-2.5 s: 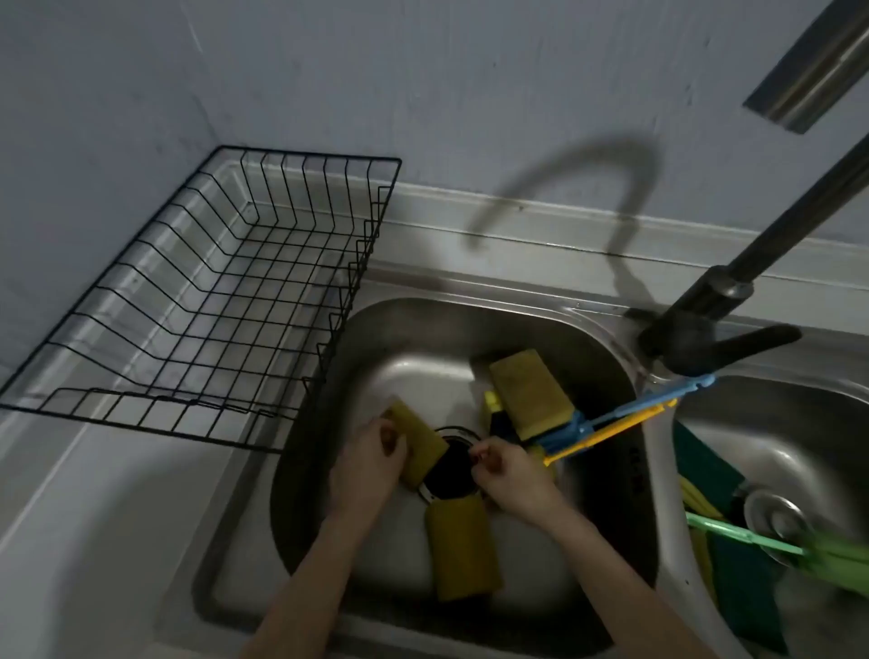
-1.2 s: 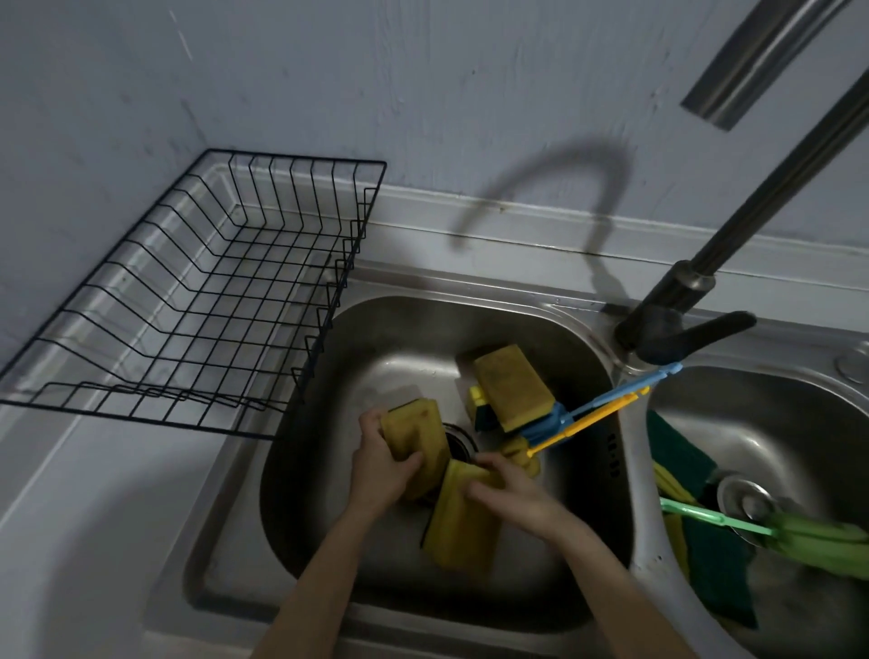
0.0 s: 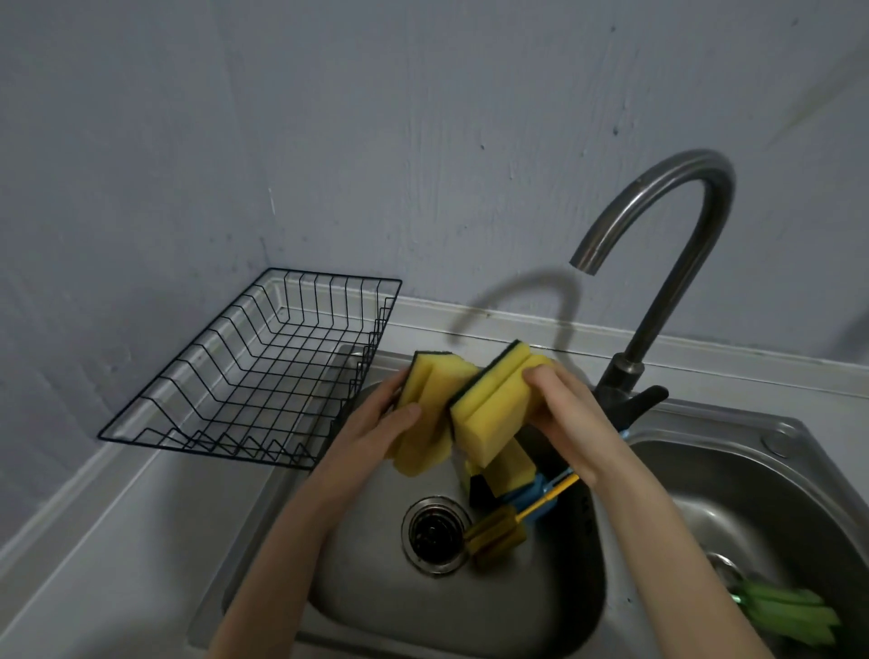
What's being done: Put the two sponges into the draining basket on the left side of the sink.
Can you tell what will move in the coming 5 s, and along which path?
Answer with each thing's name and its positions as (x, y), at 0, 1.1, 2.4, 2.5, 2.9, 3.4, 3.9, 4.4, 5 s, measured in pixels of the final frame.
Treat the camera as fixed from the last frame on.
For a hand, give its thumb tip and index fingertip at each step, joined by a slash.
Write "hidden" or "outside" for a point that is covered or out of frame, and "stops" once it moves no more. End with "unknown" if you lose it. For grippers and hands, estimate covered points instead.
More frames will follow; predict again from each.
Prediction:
yellow and green sponge: (497, 404) (302, 298) (289, 317) (288, 316) (295, 313) stops
yellow and green sponge: (430, 412) (236, 352) (246, 363) (250, 356) (290, 350) (291, 355) (290, 342) (271, 339) (271, 339)
left hand: (423, 414)/(421, 365) (230, 342)/(227, 314) (242, 356)/(238, 325) (245, 350)/(242, 318) (283, 355)/(283, 321) (270, 354)/(290, 324) (289, 354)/(294, 314) (328, 331)/(336, 300) (451, 417)/(452, 382)
right hand: (517, 367)/(506, 372) (306, 282)/(320, 267) (299, 335)/(312, 313) (295, 331)/(312, 310) (294, 335)/(305, 336) (301, 347)/(315, 336) (299, 333)/(317, 317) (380, 326)/(391, 299) (486, 424)/(495, 397)

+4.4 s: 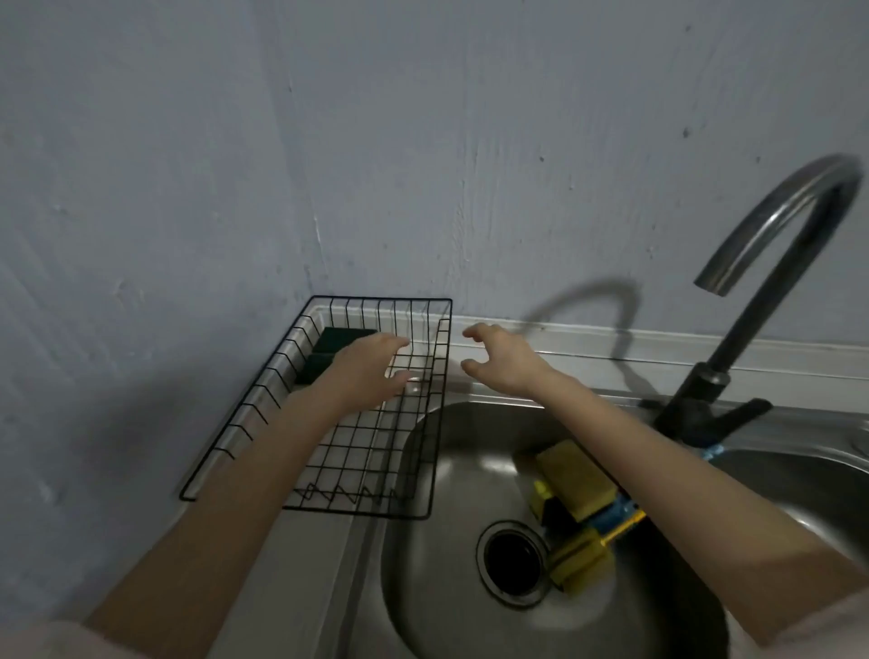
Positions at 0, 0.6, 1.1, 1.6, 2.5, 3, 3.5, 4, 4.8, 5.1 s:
stained yellow and green sponge: (574, 478) (574, 478) (571, 467) (571, 473) (602, 396) (496, 361) (378, 380) (339, 401) (331, 405) (309, 404)
yellow sponge with dark pad: (547, 505) (547, 505) (549, 496) (550, 505) (555, 426) (428, 421) (275, 440) (288, 452) (285, 461) (282, 461)
left hand: (413, 372)/(413, 336) (545, 452)/(536, 412) (563, 515)/(539, 465) (564, 512)/(548, 494) (564, 430)/(538, 397) (411, 421)/(376, 382) (251, 423)/(217, 402) (255, 435)/(234, 417) (232, 444)/(224, 425) (226, 443)/(221, 424)
right hand: (466, 362)/(469, 330) (581, 456)/(580, 424) (568, 495)/(575, 455) (571, 502)/(574, 459) (602, 432)/(606, 362) (491, 390)/(515, 321) (379, 375)/(391, 320) (332, 435)/(335, 352) (330, 431)/(338, 381) (324, 424)/(321, 384)

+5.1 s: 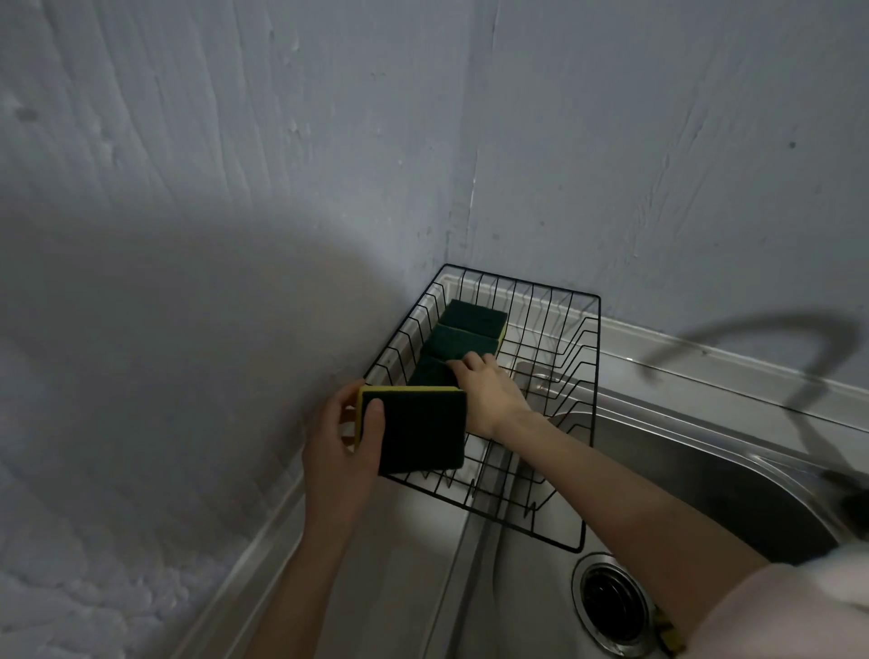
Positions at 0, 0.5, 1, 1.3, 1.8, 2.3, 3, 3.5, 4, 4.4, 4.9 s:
yellow sponge with dark pad: (413, 429) (414, 429) (435, 427) (431, 436) (428, 438) (437, 437) (440, 444) stops
left hand: (370, 400)/(365, 379) (373, 394)/(373, 377) (408, 389)/(392, 384) (404, 411)/(396, 408) (405, 416)/(394, 419) (434, 402)/(423, 409) (717, 544)/(683, 486) outside outside outside outside
right hand: (446, 399)/(447, 357) (442, 400)/(435, 349) (449, 428)/(452, 417) (439, 434)/(445, 432) (433, 429)/(451, 429) (479, 425)/(490, 391) (771, 555)/(754, 501) outside outside outside outside

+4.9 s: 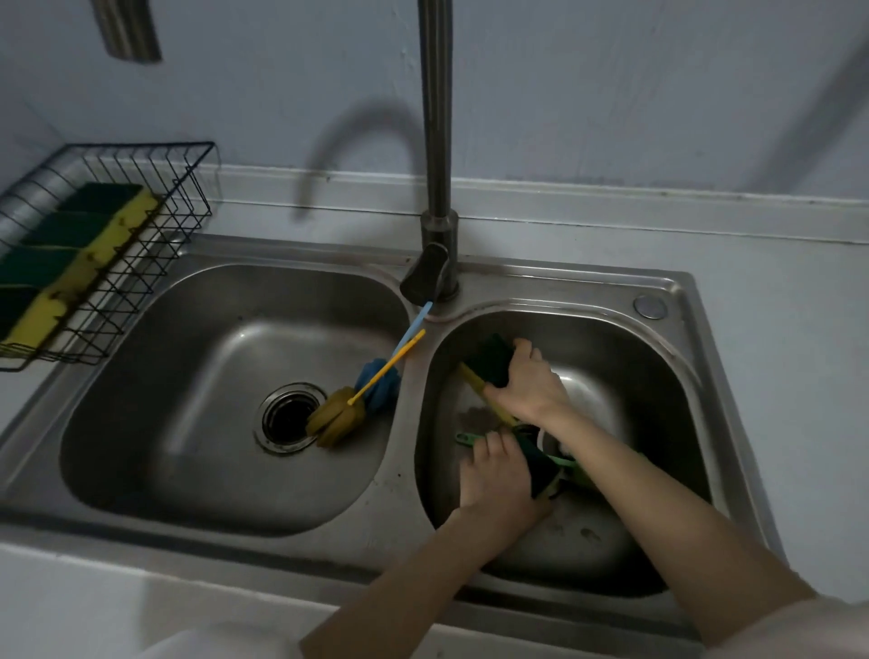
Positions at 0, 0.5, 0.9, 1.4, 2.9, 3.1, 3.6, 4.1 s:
yellow and green sponge: (489, 368) (483, 332) (426, 319) (362, 314) (29, 160) (47, 170) (70, 182) (81, 175)
yellow and green sponge: (535, 466) (509, 446) (367, 427) (201, 379) outside (16, 243) (40, 249) (56, 219)
left hand: (549, 493)/(508, 430) (525, 470)/(486, 391) (388, 440)/(337, 365) (206, 393)/(156, 313) outside outside outside (6, 230)/outside
right hand: (480, 385)/(513, 343) (472, 341)/(509, 300) (413, 323)/(457, 282) (335, 318)/(404, 289) (25, 176)/(55, 134) (41, 182)/(67, 142) (65, 188)/(81, 154) (15, 181)/(45, 190)

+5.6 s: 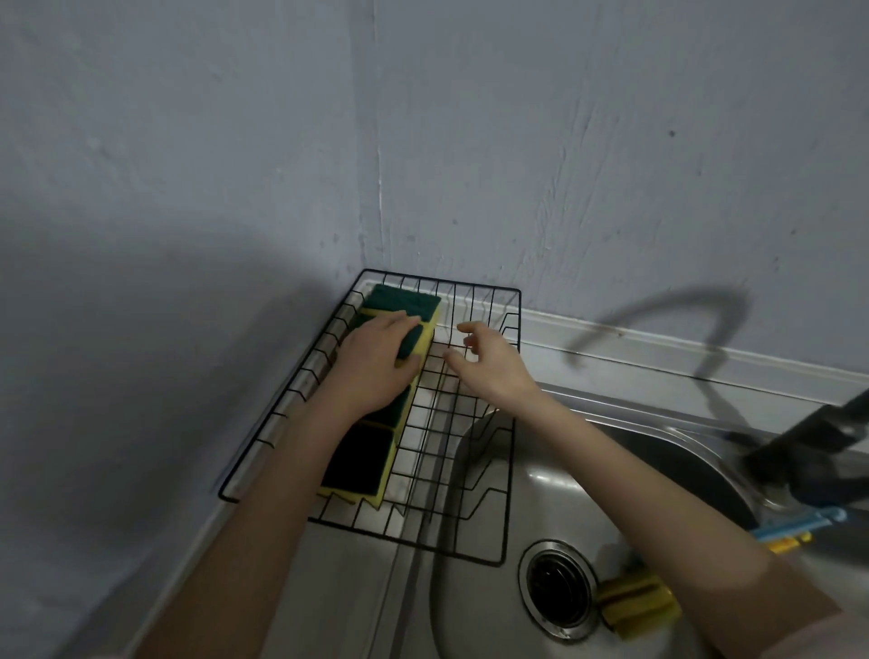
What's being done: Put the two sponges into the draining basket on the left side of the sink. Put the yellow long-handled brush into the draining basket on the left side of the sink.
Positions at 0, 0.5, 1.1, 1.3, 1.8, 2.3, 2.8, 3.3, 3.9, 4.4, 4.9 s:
yellow and green sponge: (405, 340) (379, 343) stops
yellow long-handled brush: (659, 592) (659, 592) (659, 592) (659, 592) (679, 567) (685, 559) (688, 505) (627, 349) (534, 289) (518, 308) (517, 313)
left hand: (421, 353)/(419, 311) (534, 433)/(535, 388) (678, 589)/(663, 537) (692, 617)/(670, 567) (680, 619)/(663, 571) (680, 623)/(666, 567) (718, 585)/(689, 528) (626, 442)/(594, 366) (487, 334)/(482, 303) (476, 330)/(475, 305) (486, 341)/(483, 308)
right hand: (447, 346)/(460, 320) (568, 443)/(565, 402) (701, 575)/(701, 542) (700, 584)/(701, 574) (695, 567)/(684, 568) (700, 557)/(694, 564) (705, 492)/(709, 498) (635, 332)/(665, 345) (541, 274)/(547, 279) (521, 298)/(532, 302) (539, 325)/(540, 317)

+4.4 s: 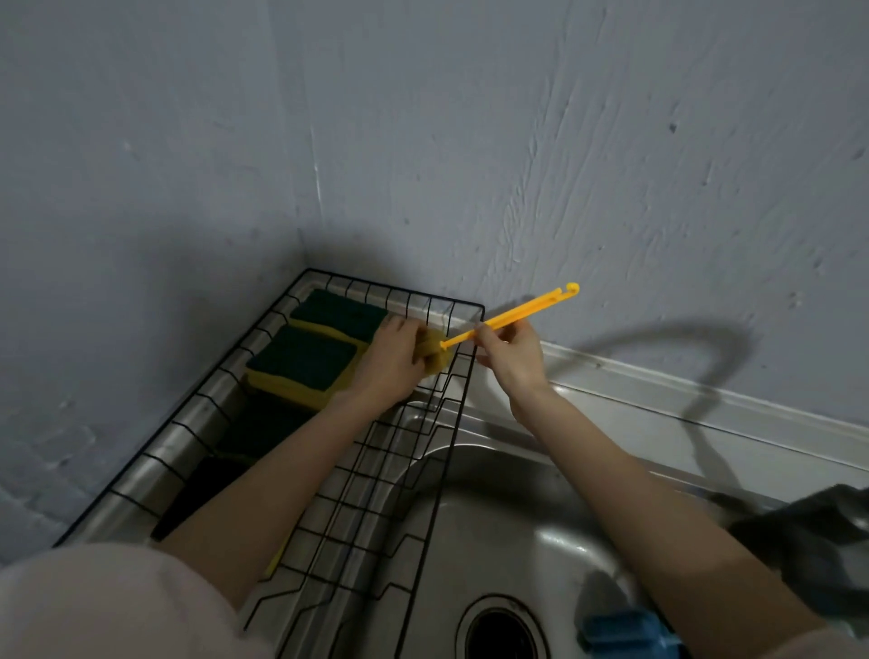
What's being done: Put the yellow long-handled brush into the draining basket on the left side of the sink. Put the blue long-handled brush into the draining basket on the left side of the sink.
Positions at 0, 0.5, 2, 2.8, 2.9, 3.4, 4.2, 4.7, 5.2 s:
yellow long-handled brush: (475, 333) (474, 338) (483, 351) stops
blue long-handled brush: (652, 636) (652, 636) (711, 618) (656, 618) (640, 595) (635, 429) (473, 340) (472, 371) (475, 377)
left hand: (423, 356)/(426, 326) (432, 371)/(434, 331) outside/(692, 617) (649, 650)/(641, 620) (641, 643)/(629, 599) (594, 513)/(590, 438) (431, 393)/(437, 343) (426, 414)/(435, 361) (441, 431)/(448, 383)
right hand: (475, 324)/(486, 331) (494, 357)/(497, 347) (771, 616)/(776, 619) (749, 586)/(744, 588) (754, 559)/(748, 561) (763, 332)/(771, 349) (543, 301)/(542, 302) (532, 351)/(534, 354) (568, 437)/(558, 417)

